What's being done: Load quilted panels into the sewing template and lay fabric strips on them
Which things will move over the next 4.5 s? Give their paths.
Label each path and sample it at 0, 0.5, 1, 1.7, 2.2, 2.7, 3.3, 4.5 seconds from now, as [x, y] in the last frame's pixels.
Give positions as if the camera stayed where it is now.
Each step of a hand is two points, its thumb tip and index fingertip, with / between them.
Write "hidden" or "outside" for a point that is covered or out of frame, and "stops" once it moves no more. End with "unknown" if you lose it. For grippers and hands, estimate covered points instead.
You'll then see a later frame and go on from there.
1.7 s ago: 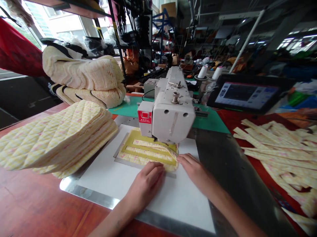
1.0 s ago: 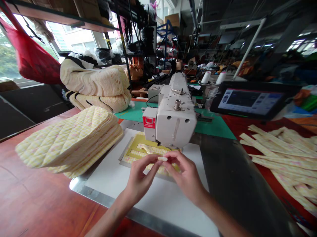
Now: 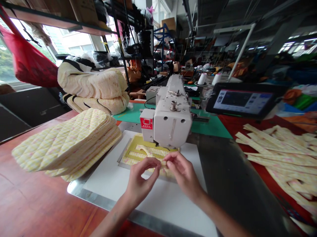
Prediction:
yellow fabric strip: [151, 153] [151, 154] [153, 153] [151, 148] [155, 148] stops
left hand: [159, 168]/[160, 167] [161, 168]/[159, 164] [165, 165]/[165, 166] [170, 162]/[170, 162] [170, 159]/[171, 158] [164, 158]/[172, 158] [160, 156]/[170, 154] [163, 159]/[170, 155]
right hand: [166, 162]/[164, 162] [165, 164]/[163, 163] [168, 164]/[167, 163] [185, 165]/[182, 160] [185, 164]/[182, 162] [184, 167]/[181, 167] [175, 163]/[169, 157] [175, 163]/[169, 158]

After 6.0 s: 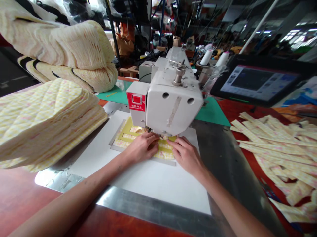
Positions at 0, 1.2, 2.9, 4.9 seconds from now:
yellow quilted panel: [144, 142] [144, 142] [283, 164] hidden
yellow fabric strip: [148, 132] [150, 135] [268, 144] hidden
yellow quilted panel: [35, 112] [35, 112] [35, 112] [25, 126]
left hand: [157, 145]/[161, 140] [156, 148]/[161, 145] [155, 199]/[165, 184] [63, 163]/[71, 164]
right hand: [174, 147]/[166, 140] [175, 150]/[169, 147] [315, 159]/outside [188, 191]/[191, 198]

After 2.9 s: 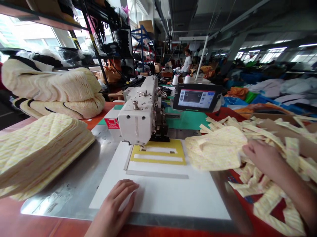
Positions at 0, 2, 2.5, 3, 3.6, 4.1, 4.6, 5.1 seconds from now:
yellow quilted panel: [32, 142] [25, 153] [100, 164] [156, 173] [159, 156] [157, 158] [156, 156] [156, 156]
left hand: [132, 197]/[140, 183] [56, 175]/[62, 177] unknown
right hand: [242, 143]/[249, 150] [151, 180]/[161, 190] unknown

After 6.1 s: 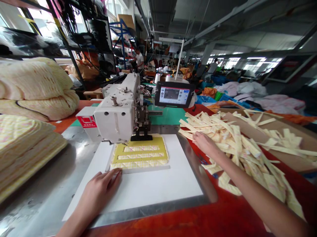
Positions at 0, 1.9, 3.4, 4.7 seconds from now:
yellow fabric strip: [191, 136] [186, 138] [137, 212] [145, 149]
left hand: [119, 175]/[121, 170] [120, 176]/[122, 171] [133, 174]/[133, 177] [125, 172]/[126, 169]
right hand: [196, 139]/[196, 141] [185, 140]/[182, 135] [135, 173]/[137, 175] [136, 153]/[136, 153]

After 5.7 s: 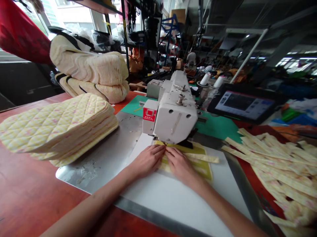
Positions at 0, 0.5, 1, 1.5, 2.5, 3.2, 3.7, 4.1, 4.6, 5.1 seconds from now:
yellow fabric strip: [191, 156] [193, 157] [195, 158] [191, 154] [192, 160] [154, 146] [150, 145] [150, 144] [151, 145] [152, 146]
left hand: [161, 159]/[168, 151] [161, 158]/[166, 151] [165, 160]/[168, 156] [161, 155]/[163, 155] [165, 169]/[169, 168] [163, 155]/[166, 152] [162, 154]/[159, 154] [162, 154]/[159, 156] [163, 157]/[162, 154] [170, 161]/[170, 162]
right hand: [169, 159]/[162, 151] [177, 158]/[168, 152] [179, 158]/[171, 152] [177, 154]/[168, 147] [211, 163]/[196, 156] [166, 155]/[166, 151] [164, 155]/[162, 152] [163, 156]/[161, 156] [165, 153]/[162, 155] [172, 155]/[168, 155]

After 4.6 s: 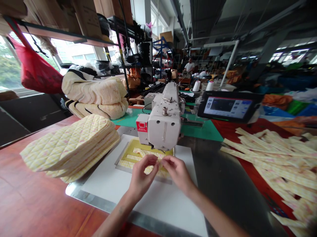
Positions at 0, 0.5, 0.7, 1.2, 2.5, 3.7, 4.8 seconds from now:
left hand: [159, 164]/[158, 161] [166, 167]/[167, 168] [170, 170]/[171, 172] [167, 164]/[165, 163] [158, 160]/[165, 159] [159, 164]/[164, 161] [158, 164]/[163, 161]
right hand: [161, 160]/[160, 163] [168, 161]/[166, 162] [174, 158]/[173, 158] [174, 158]/[173, 160] [171, 158]/[165, 155] [174, 165]/[168, 159] [176, 167]/[170, 166]

